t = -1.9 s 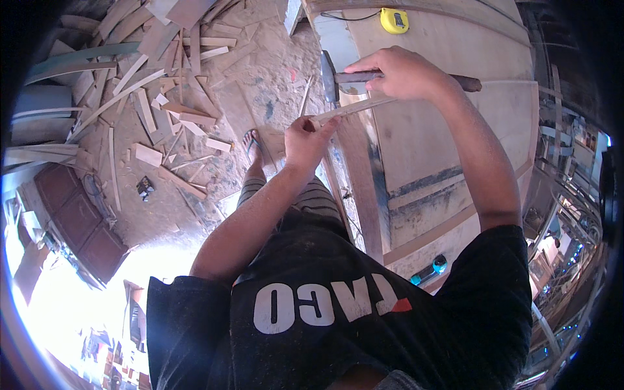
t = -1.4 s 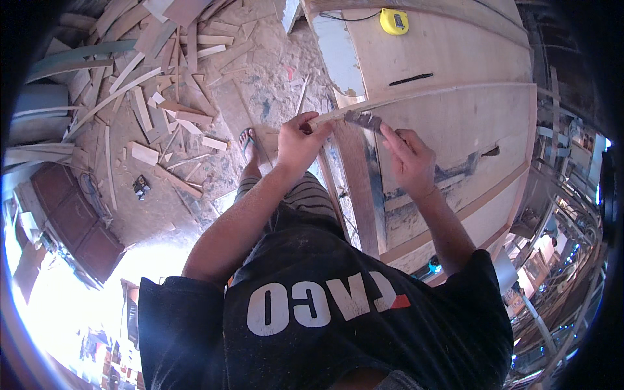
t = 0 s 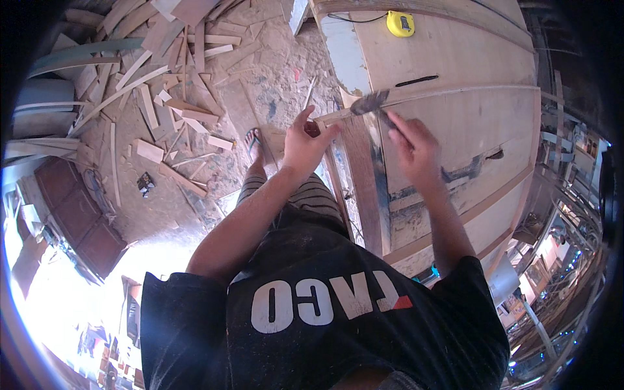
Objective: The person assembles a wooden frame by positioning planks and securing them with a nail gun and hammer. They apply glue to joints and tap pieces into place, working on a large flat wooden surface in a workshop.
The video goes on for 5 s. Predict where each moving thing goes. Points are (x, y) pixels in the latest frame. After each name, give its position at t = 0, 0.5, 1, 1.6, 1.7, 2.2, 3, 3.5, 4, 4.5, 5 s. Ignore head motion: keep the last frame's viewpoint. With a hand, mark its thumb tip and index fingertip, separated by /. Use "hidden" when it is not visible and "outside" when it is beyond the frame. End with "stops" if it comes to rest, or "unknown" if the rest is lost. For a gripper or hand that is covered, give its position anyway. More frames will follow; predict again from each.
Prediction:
hammer with dark wooden handle: (395, 129) (385, 68) (385, 80) (384, 74) (386, 85) (422, 194) (418, 211) stops
teal pneumatic nail gun: (429, 273) (429, 273) (429, 273) (429, 273) (429, 273) (429, 273) (429, 273) (429, 273) (416, 296) (402, 286) (343, 145)
yellow air hose: hidden hidden hidden hidden hidden hidden (409, 338) (409, 338) (392, 333) (380, 327) (358, 315)
left hand: (339, 128)/(319, 119) (352, 153)/(335, 144) (353, 154)/(338, 149) (353, 156)/(338, 151) (352, 155)/(338, 151) (302, 158)/(293, 144) (312, 77)/(304, 78) (322, 85)/(306, 85) (336, 98)/(320, 95) (319, 49)/(302, 52) (378, 84)/(341, 86)
right hand: (395, 132)/(389, 113) (369, 76)/(349, 63) (369, 79)/(350, 70) (370, 83)/(350, 69) (372, 86)/(353, 73) (415, 187)/(426, 172) (413, 239)/(421, 236) (414, 262)/(423, 264) (411, 300)/(412, 300) (382, 291)/(400, 285) (308, 156)/(356, 149)

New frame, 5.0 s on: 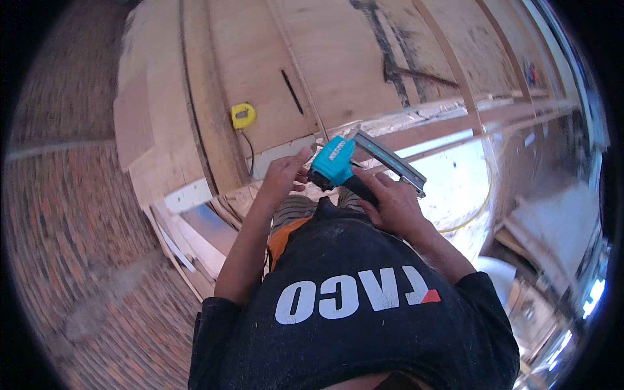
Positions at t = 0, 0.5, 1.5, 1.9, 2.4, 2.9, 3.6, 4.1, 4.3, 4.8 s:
teal pneumatic nail gun: (356, 169) (316, 193) (310, 189) (312, 189) (313, 192) (313, 192) (314, 192) (312, 193) (313, 204) (418, 231)
yellow air hose: (483, 200) (430, 265) (402, 257) (404, 257) (404, 261) (406, 261) (408, 260) (409, 258) (418, 264) (484, 293)
left hand: (304, 148)/(309, 165) (308, 187)/(296, 181) (303, 182)/(300, 172) (305, 182)/(299, 173) (305, 185)/(300, 175) (304, 184)/(299, 175) (305, 184)/(300, 174) (303, 186)/(295, 176) (303, 199)/(296, 189) (378, 159)/(376, 149)
right hand: (361, 203)/(357, 168) (298, 223)/(310, 193) (290, 206)/(315, 188) (290, 207)/(315, 191) (293, 211)/(316, 196) (293, 210)/(314, 195) (294, 212)/(316, 192) (293, 214)/(314, 191) (299, 230)/(318, 202) (403, 254)/(429, 235)

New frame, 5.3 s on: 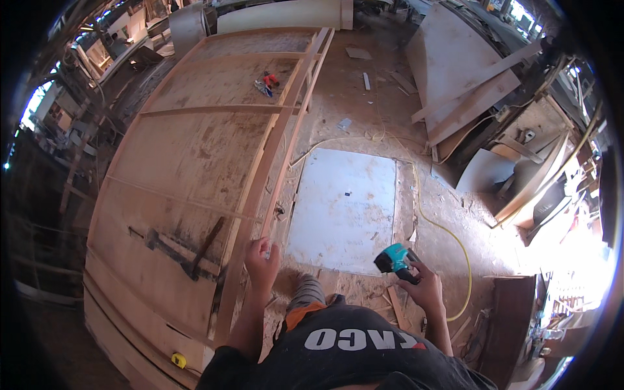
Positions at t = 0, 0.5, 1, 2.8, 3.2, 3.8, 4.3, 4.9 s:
teal pneumatic nail gun: (400, 262) (436, 231) (420, 177) (369, 100) (365, 102) (362, 90) stops
red-handled pliers: (271, 80) (271, 80) (271, 80) (271, 80) (271, 80) (271, 80) (271, 80) (265, 93)
yellow air hose: (456, 241) (425, 197) (411, 137) (386, 101) (387, 104) (389, 90) (378, 97) (378, 97)
left hand: (273, 246)/(266, 240) (285, 118)/(276, 119) (287, 114)/(280, 115) (297, 61)/(291, 58) (304, 61)/(297, 58) (306, 66)/(301, 64) (357, 131)/(342, 129) (385, 196)/(378, 203)
right hand: (399, 283)/(411, 265) (434, 216)/(442, 216) (420, 154)/(425, 156) (367, 81)/(373, 84) (369, 81)/(371, 83) (370, 71)/(371, 72) (340, 79)/(342, 79) (267, 91)/(268, 89)

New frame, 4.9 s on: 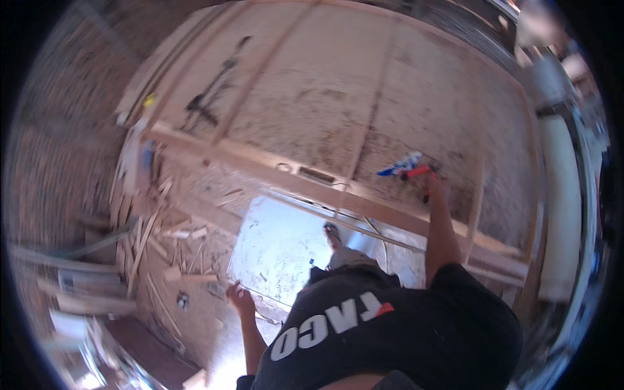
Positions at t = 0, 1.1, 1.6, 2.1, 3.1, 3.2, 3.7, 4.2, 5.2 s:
hammer with dark wooden handle: (203, 112) (203, 112) (201, 113) (161, 93) (161, 83) stops
red-handled pliers: (421, 173) (214, 97) (212, 111) (168, 89) (168, 81) stops
blue and white glue pouch: (401, 166) (401, 166) (401, 166) (401, 166) (401, 166) (401, 166) (419, 172) (212, 94) (160, 105)
left hand: (244, 291)/(238, 281) (179, 272)/(180, 271) (161, 255)/(164, 255) (130, 187)/(132, 187) (180, 105)/(181, 93) (189, 106)/(189, 97) (186, 115)/(183, 108) (177, 119)/(181, 111) (155, 120)/(159, 122)
right hand: (429, 177)/(435, 178) (211, 99)/(219, 91) (216, 120)/(222, 111) (165, 87)/(174, 84) (296, 171)/(308, 178) (348, 162)/(363, 170) (408, 172)/(426, 172) (215, 93)/(206, 94) (152, 112)/(152, 117)

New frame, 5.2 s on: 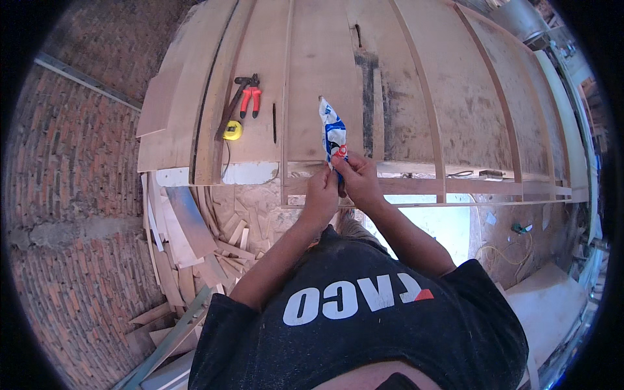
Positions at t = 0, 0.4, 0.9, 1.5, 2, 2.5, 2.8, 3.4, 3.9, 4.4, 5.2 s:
blue and white glue pouch: (334, 139) (336, 143) (339, 145) (301, 150) (297, 150) (338, 111) (320, 59) (313, 30) (314, 22) (315, 22) (311, 27)
left hand: (336, 169)/(344, 170) (334, 174)/(341, 181) (329, 171)/(334, 180) (301, 146)/(315, 152) (295, 165)/(301, 179) (218, 163)/(205, 155) (213, 150)/(197, 150) (214, 154)/(195, 154) (216, 159)/(194, 155) unknown
right hand: (336, 157)/(329, 165) (345, 159)/(330, 172) (343, 155)/(336, 166) (343, 159)/(345, 161) (298, 159)/(286, 166) (338, 101)/(334, 101) (315, 51)/(314, 57) (304, 26)/(303, 22) (302, 21)/(304, 19) (304, 20)/(306, 19) (302, 26)/(302, 24)

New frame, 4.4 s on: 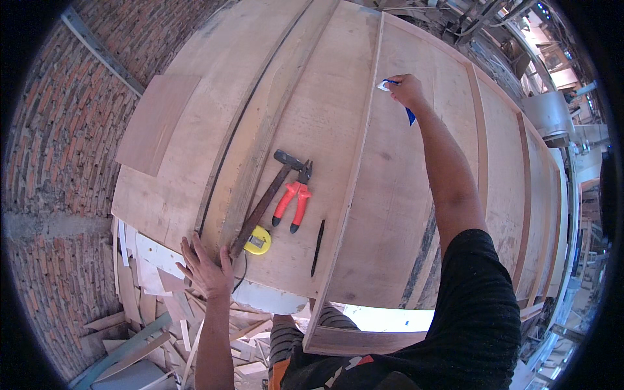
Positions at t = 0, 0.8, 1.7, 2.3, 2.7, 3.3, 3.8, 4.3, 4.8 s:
blue and white glue pouch: (395, 92) (391, 99) (381, 157) (371, 207) (361, 250) (344, 303) (332, 327) (366, 330) (426, 325)
right hand: (386, 84)/(387, 82) (382, 95)/(382, 91) (371, 153)/(371, 148) (362, 204)/(362, 198) (352, 246)/(353, 241) (333, 302)/(335, 296) (323, 329)/(327, 321) (360, 330)/(364, 324) (418, 326)/(421, 322)

